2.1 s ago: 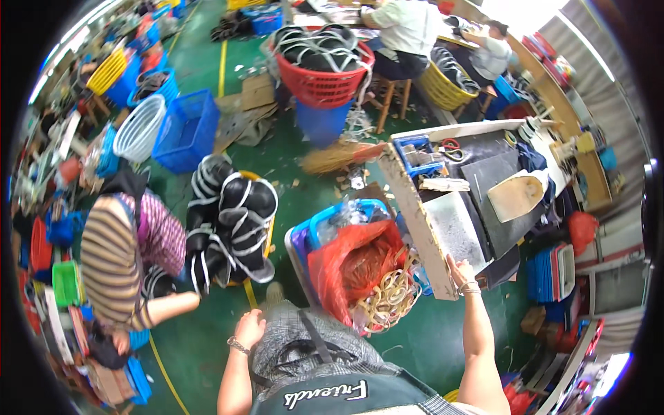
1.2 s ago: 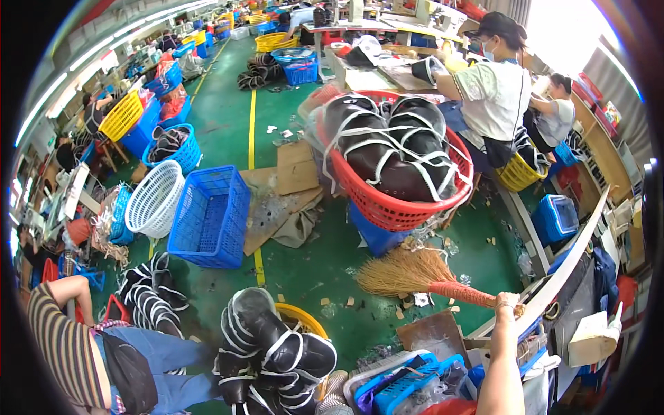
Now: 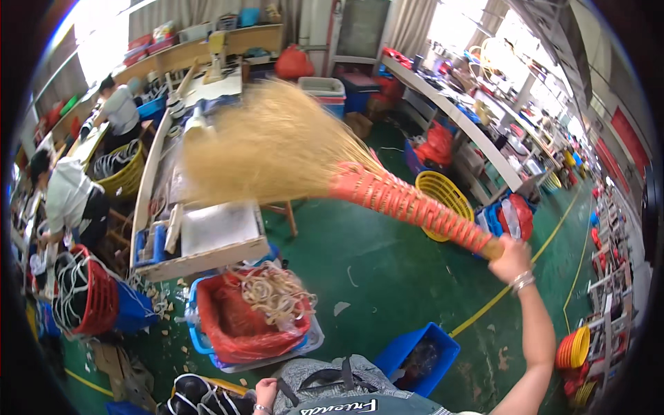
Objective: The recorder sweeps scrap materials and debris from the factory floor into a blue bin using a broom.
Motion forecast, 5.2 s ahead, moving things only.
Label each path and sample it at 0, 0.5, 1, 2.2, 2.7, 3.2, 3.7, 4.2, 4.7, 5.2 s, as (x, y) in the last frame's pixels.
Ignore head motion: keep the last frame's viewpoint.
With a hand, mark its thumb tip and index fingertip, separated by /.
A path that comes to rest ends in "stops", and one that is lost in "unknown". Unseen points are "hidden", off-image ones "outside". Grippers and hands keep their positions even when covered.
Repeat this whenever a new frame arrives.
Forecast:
straw broom with red handle: (342, 182) (399, 259) (408, 183) (398, 105) (392, 112) (382, 117) (382, 127) (383, 125) (385, 127) (388, 150)
tangle of dark scraps and strips: hidden hidden hidden hidden hidden hidden hidden hidden (380, 110) (377, 130)
left hand: (276, 381)/(277, 379) (314, 291)/(313, 289) (346, 141)/(346, 143) (392, 87)/(391, 91) (386, 84)/(385, 88) (379, 88)/(378, 92) (377, 97)/(376, 100) (379, 101)/(378, 102) (357, 108)/(354, 109) (354, 130)/(353, 132)
right hand: (493, 258)/(500, 247) (416, 280)/(419, 283) (410, 179)/(411, 183) (389, 91)/(386, 94) (391, 96)/(390, 99) (379, 97)/(381, 102) (379, 109)/(382, 114) (378, 111)/(379, 115) (384, 98)/(385, 103) (384, 129)/(388, 133)

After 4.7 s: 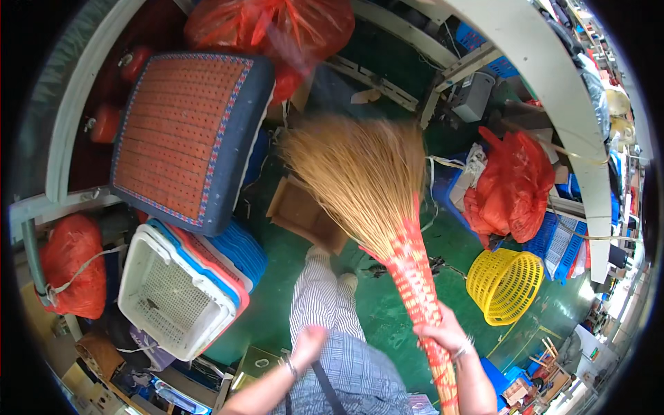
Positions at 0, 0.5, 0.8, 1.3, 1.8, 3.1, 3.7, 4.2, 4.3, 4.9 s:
straw broom with red handle: (399, 249) (392, 214) (434, 331) (411, 368) (416, 351) outside outside outside outside (490, 399)
small open cardboard box: (303, 216) (300, 213) (297, 280) (280, 334) (284, 366) (393, 324) stops
tangle of dark scraps and strips: (382, 270) (375, 248) (405, 302) (450, 387) (451, 375) (451, 375) (451, 375) (451, 375) (451, 375) (471, 389)
left hand: (326, 332)/(324, 339) (304, 240)/(303, 241) (292, 309)/(287, 305) (276, 361)/(268, 351) (272, 383)/(267, 375) (367, 325)/(363, 323) (402, 361)/(401, 362) (495, 368)/(494, 366) (504, 365)/(504, 363) (503, 374)/(505, 372)
right hand: (412, 327)/(416, 305) (404, 264)/(412, 255) (439, 376)/(445, 371) outside/(407, 403) (416, 385)/(419, 379) outside outside outside outside (488, 406)/(491, 401)

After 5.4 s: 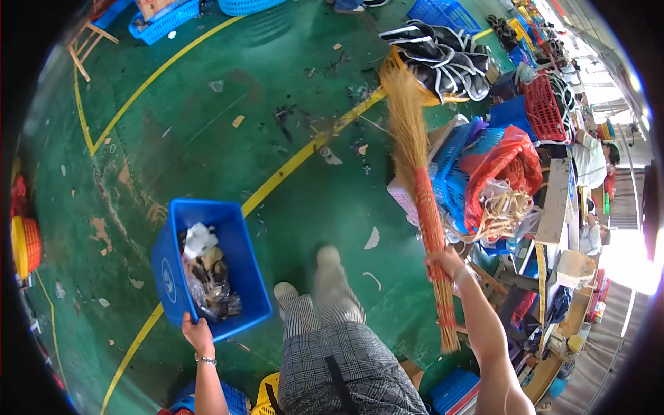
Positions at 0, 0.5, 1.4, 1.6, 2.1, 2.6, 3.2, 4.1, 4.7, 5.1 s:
straw broom with red handle: (423, 187) (391, 122) (418, 112) (362, 142) (388, 143) (401, 163) (414, 346) (471, 358) (548, 301) (568, 320)
blue plastic waste bin: (210, 270) (213, 256) (239, 198) (238, 198) (254, 129) (314, 58) (322, 93) stops
tangle of dark scraps and strips: (306, 133) (299, 98) (299, 98) (297, 97) hidden hidden hidden hidden hidden hidden
left hand: (203, 317)/(199, 317) (248, 269)/(243, 269) (282, 188)/(270, 186) (281, 189)/(273, 188) (296, 136)/(289, 126) (296, 160)/(294, 158) (196, 268)/(200, 271) (455, 397)/(444, 390) (554, 335)/(544, 336) (574, 336)/(567, 332)
right hand: (429, 255)/(430, 256) (431, 186)/(438, 176) (447, 154)/(450, 155) (403, 199)/(408, 200) (509, 229)/(493, 205) (488, 337)/(500, 295) outside outside (540, 372)/(537, 355) (565, 351)/(566, 334)

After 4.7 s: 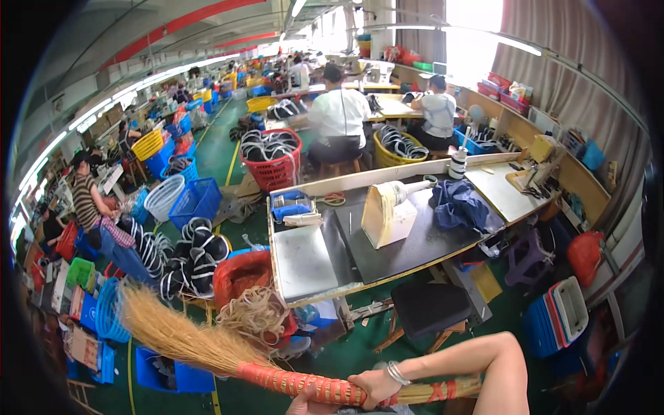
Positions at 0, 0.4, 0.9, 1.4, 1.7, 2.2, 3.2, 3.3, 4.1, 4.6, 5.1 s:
straw broom with red handle: (254, 373) (267, 372) (238, 199) (296, 159) (325, 181) (328, 194) hidden hidden hidden hidden hidden
left hand: (309, 378)/(327, 376) (341, 346)/(355, 337) (289, 182)/(291, 177) (300, 224)/(296, 220) (303, 255)/(295, 248) (304, 260)/(296, 252) (425, 259)/(428, 250) (453, 295)/(459, 290) (527, 338)/(529, 337) (564, 333)/(565, 333) (583, 347)/(584, 345)
right hand: (366, 407)/(355, 390) (396, 343)/(371, 331) (398, 153)/(393, 145) (346, 113)/(345, 113) (346, 160)/(344, 158) (341, 183)/(354, 181) (423, 388)/(423, 392) (417, 413)/outside outside (481, 413)/(479, 412) (565, 396)/(563, 396)

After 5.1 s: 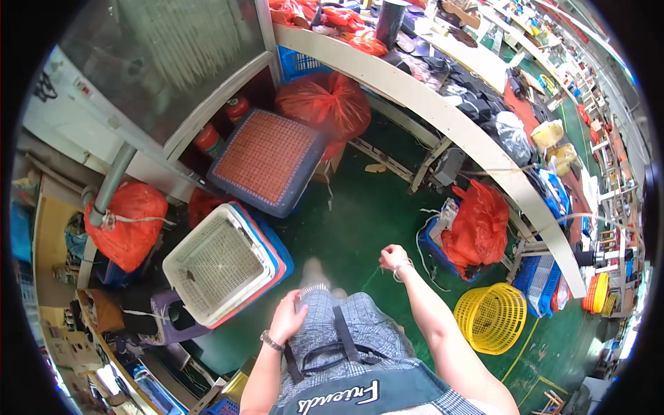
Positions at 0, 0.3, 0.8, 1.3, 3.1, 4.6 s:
left hand: (306, 307)/(297, 291) (277, 227)/(256, 224) (300, 201)/(294, 174) (295, 210)/(290, 188) (461, 295)/(463, 294) (415, 377)/(414, 371)
right hand: (384, 254)/(382, 255) (343, 217)/(343, 222) (341, 149)/(341, 152) (340, 164)/(345, 163) (358, 296)/(353, 294) outside

